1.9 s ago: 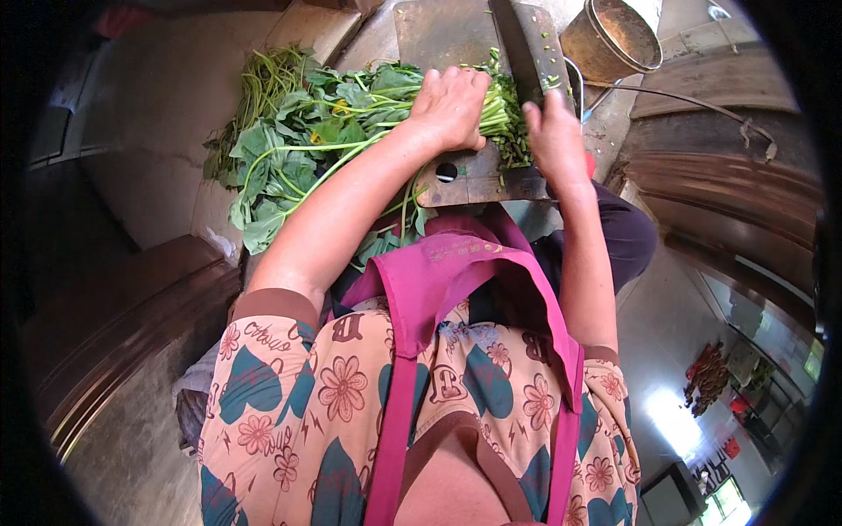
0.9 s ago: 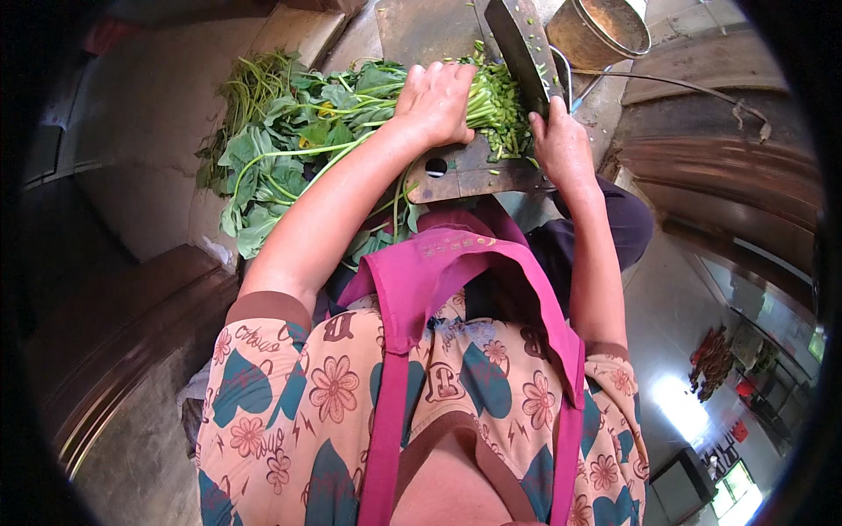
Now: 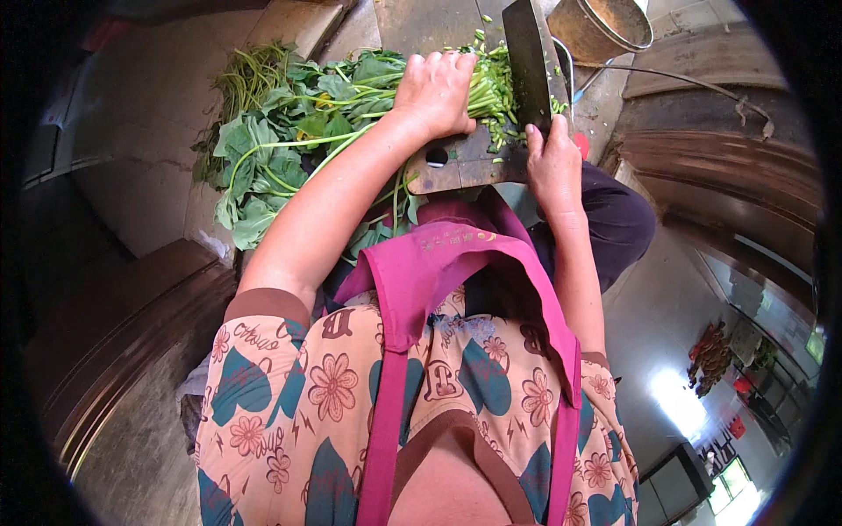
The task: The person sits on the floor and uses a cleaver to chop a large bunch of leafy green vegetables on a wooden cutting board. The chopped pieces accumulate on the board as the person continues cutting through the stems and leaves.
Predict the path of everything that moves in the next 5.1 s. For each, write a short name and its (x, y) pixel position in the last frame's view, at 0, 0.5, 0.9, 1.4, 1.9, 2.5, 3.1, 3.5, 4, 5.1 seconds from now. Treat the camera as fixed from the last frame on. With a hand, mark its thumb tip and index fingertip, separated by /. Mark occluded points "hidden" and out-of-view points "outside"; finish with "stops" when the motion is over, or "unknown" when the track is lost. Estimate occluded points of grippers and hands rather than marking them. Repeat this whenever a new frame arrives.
dark steel cleaver: (529, 68) (543, 34) (537, 33) (526, 65) (540, 67) (573, 51) (544, 39) (582, 78) (574, 88) (497, 42)
left hand: (468, 115)/(470, 57) (470, 115)/(471, 57) (470, 116)/(472, 58) (469, 113)/(471, 56) (470, 114)/(472, 55) (471, 114)/(470, 58) (466, 117)/(471, 61) (470, 118)/(471, 66) (463, 126)/(476, 72) (455, 127)/(451, 79)
right hand: (533, 127)/(550, 126) (545, 76)/(564, 80) (538, 74)/(557, 80) (535, 122)/(551, 125) (534, 124)/(552, 127) (567, 98)/(584, 101) (556, 80)/(571, 84) (581, 120)/(576, 114) (567, 154)/(579, 150) (515, 81)/(533, 81)

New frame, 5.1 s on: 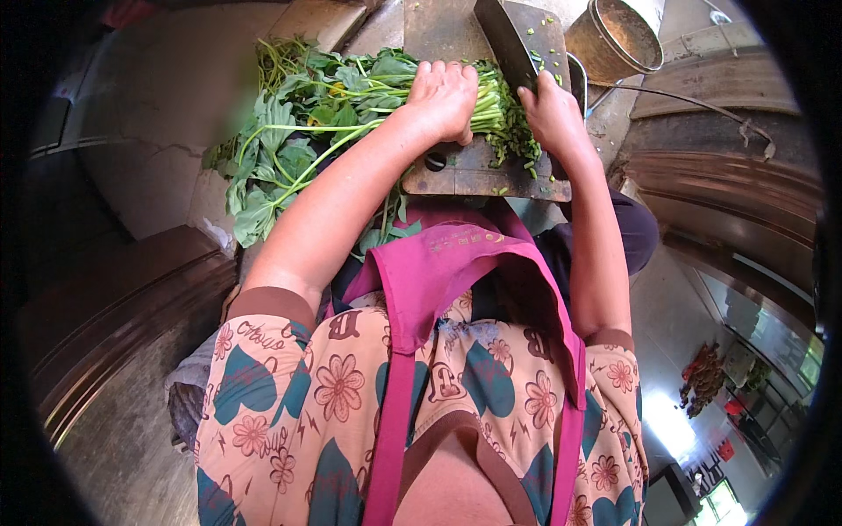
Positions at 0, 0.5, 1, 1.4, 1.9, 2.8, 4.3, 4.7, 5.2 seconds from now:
dark steel cleaver: (508, 47) (516, 64) (568, 54) (493, 67) (502, 66) (574, 69) (485, 38) (466, 39) (530, 6)
bunch of leafy green vegetables: (347, 116) (348, 117) (349, 116) (346, 116) (340, 113) (338, 114) (331, 118) stops
left hand: (462, 128)/(460, 81) (463, 127)/(463, 85) (462, 127)/(461, 85) (442, 139)/(454, 63) (439, 118)/(453, 88) (440, 127)/(446, 88) (446, 122)/(452, 86) stops
right hand: (523, 86)/(541, 87) (533, 116)/(549, 118) (542, 104)/(558, 106) (510, 124)/(526, 126) (519, 119)/(536, 116) (533, 141)/(554, 128) (507, 108)/(524, 105) (504, 86)/(520, 85) (529, 72)/(547, 73)

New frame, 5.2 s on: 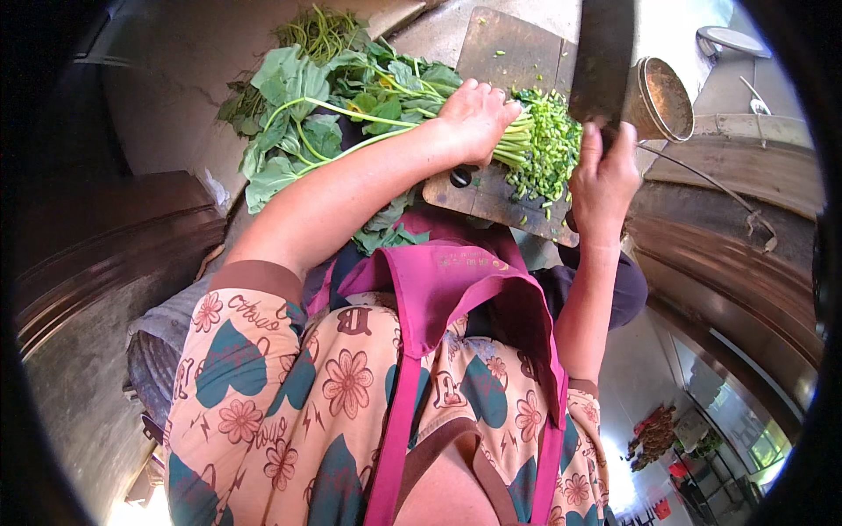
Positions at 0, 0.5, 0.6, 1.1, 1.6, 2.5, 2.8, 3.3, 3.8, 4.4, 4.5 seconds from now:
dark steel cleaver: (603, 63) (548, 79) (555, 81) (610, 97) (556, 108) (642, 101) (604, 73) (583, 73) (560, 97) (532, 96) (532, 94)
left hand: (482, 143)/(504, 115) (482, 142)/(498, 116) (482, 141)/(497, 114) (488, 141)/(496, 110) (491, 146)/(490, 107) (489, 144)/(491, 107) (490, 143)/(496, 107) (490, 142)/(495, 109) (490, 144)/(488, 105) stops
right hand: (583, 124)/(597, 130) (547, 140)/(563, 144) (555, 142)/(571, 148) (576, 168)/(589, 169) (551, 170)/(570, 167) (582, 158)/(599, 156) (581, 132)/(598, 136) (557, 130)/(571, 134) (551, 167)/(567, 167) (534, 159)/(550, 162) (530, 159)/(546, 163)

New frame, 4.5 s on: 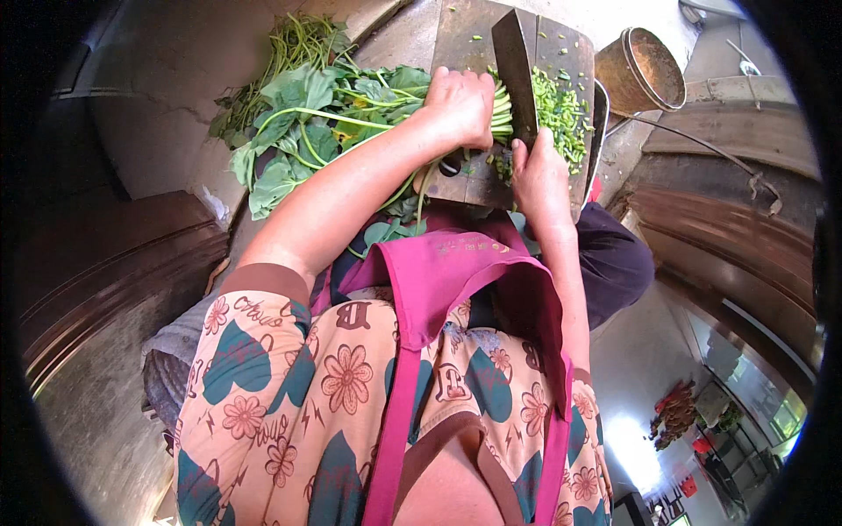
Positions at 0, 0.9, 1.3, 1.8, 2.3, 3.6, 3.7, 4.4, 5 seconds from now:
dark steel cleaver: (516, 76) (569, 56) (569, 62) (566, 79) (514, 69) (570, 79) (502, 74) (510, 79) (604, 76)
bunch of leafy green vegetables: (353, 114) (361, 102) (360, 91) (359, 99) (357, 106) (355, 113) (352, 112) stops
left hand: (481, 132)/(476, 90) (458, 126)/(475, 96) (457, 126)/(479, 99) (458, 128)/(474, 102) (456, 127)/(470, 100) (464, 128)/(465, 97) (463, 130)/(462, 98) (469, 125)/(456, 82) (471, 124)/(456, 83)
right hand: (521, 141)/(537, 143) (564, 114)/(578, 112) (561, 115)/(577, 113) (550, 146)/(565, 138) (529, 131)/(547, 134) (542, 149)/(560, 144) (514, 143)/(530, 142) (527, 147)/(544, 146) (565, 135)/(586, 133)

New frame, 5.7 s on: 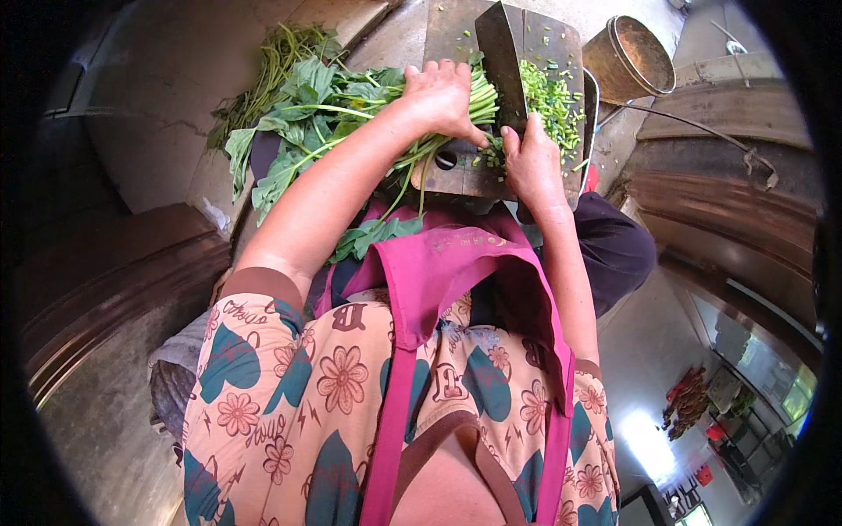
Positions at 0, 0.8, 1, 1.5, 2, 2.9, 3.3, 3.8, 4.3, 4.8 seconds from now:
dark steel cleaver: (503, 68) (538, 67) (503, 62) (602, 100) (591, 108) (610, 114) (588, 159) (586, 107) (513, 176) (521, 78)
left hand: (471, 132)/(455, 77) (478, 116)/(452, 76) (481, 113)/(452, 77) (476, 115)/(450, 77) (474, 115)/(450, 78) (475, 114)/(452, 77) (472, 115)/(450, 76) (470, 116)/(450, 77) (446, 110)/(416, 78) (450, 141)/(443, 94)
right hand: (505, 128)/(523, 131) (516, 129)/(532, 129) (499, 118)/(517, 121) (584, 157)/(598, 157) (586, 161)/(599, 167) (606, 172)/(618, 170) (570, 215)/(583, 216) (573, 161)/(587, 165) (547, 249)/(563, 243) (521, 143)/(539, 139)

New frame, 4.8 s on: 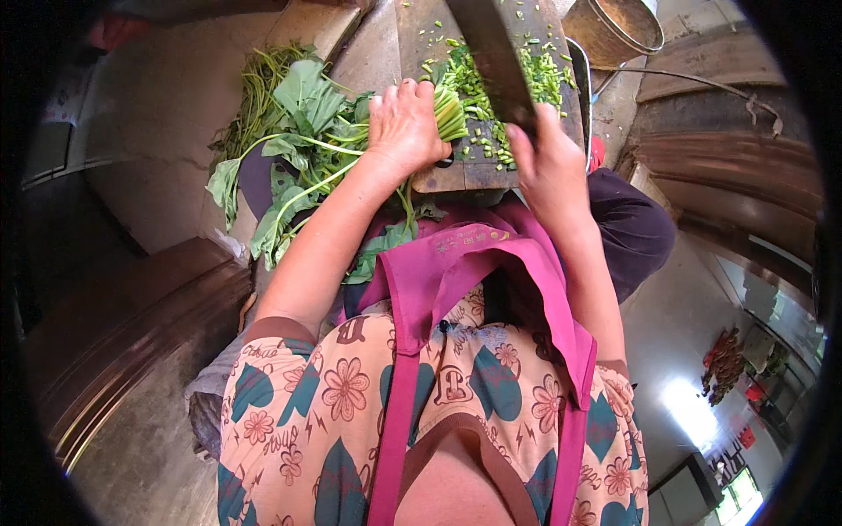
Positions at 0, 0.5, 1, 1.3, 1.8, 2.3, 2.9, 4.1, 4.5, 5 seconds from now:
dark steel cleaver: (497, 63) (467, 64) (514, 69) (540, 63) (486, 75) (528, 63) (501, 71) (480, 57) (516, 49) (545, 54)
bunch of leafy green vegetables: (331, 139) (332, 139) (344, 125) stops
left hand: (441, 140)/(424, 93) (437, 144)/(438, 96) (453, 144)/(468, 101) (456, 137)/(458, 96) (458, 141)/(455, 95) (438, 151)/(442, 92) (435, 140)/(439, 98) (435, 131)/(437, 99) (438, 131)/(437, 98) (443, 135)/(437, 99)
right hand: (510, 131)/(528, 123) (494, 119)/(514, 116) (516, 124)/(536, 123) (528, 116)/(550, 112) (503, 141)/(523, 141) (541, 127)/(557, 122) (519, 140)/(535, 131) (510, 121)/(528, 118) (527, 108)/(545, 106) (535, 137)/(553, 121)

